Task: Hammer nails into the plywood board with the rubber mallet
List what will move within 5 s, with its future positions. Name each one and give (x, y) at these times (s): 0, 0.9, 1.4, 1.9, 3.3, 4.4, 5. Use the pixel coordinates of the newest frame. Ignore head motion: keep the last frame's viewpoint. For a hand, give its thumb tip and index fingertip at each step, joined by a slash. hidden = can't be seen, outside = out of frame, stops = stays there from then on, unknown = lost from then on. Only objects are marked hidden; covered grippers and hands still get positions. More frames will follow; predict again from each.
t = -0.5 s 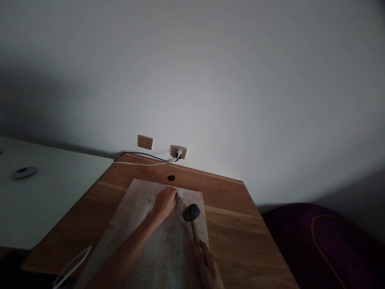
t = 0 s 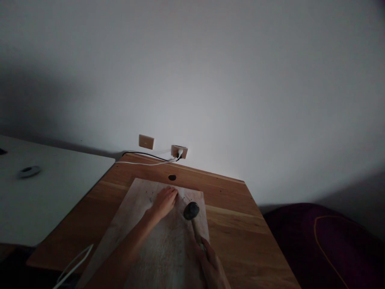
rubber mallet with wooden handle: (193, 226) (192, 227) (192, 226) (193, 226) (178, 206) hidden (190, 219)
left hand: (173, 198)/(177, 197) (150, 213)/(160, 213) (163, 198)/(167, 198) (166, 196)/(171, 196) (171, 199)/(171, 185) (171, 199)/(171, 191) (170, 198)/(172, 192)

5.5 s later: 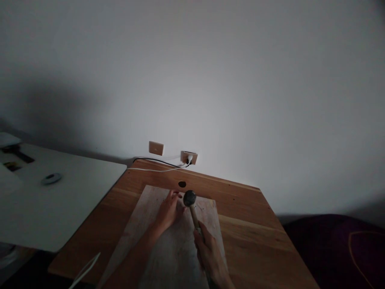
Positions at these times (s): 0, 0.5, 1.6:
rubber mallet with wooden handle: (194, 215) (206, 234) (206, 235)
left hand: (182, 206)/(182, 198) (180, 198)/(182, 196) (171, 202)/(175, 205)
right hand: (194, 227)/(193, 223) (208, 269)/(207, 256) (213, 256)/(209, 249)

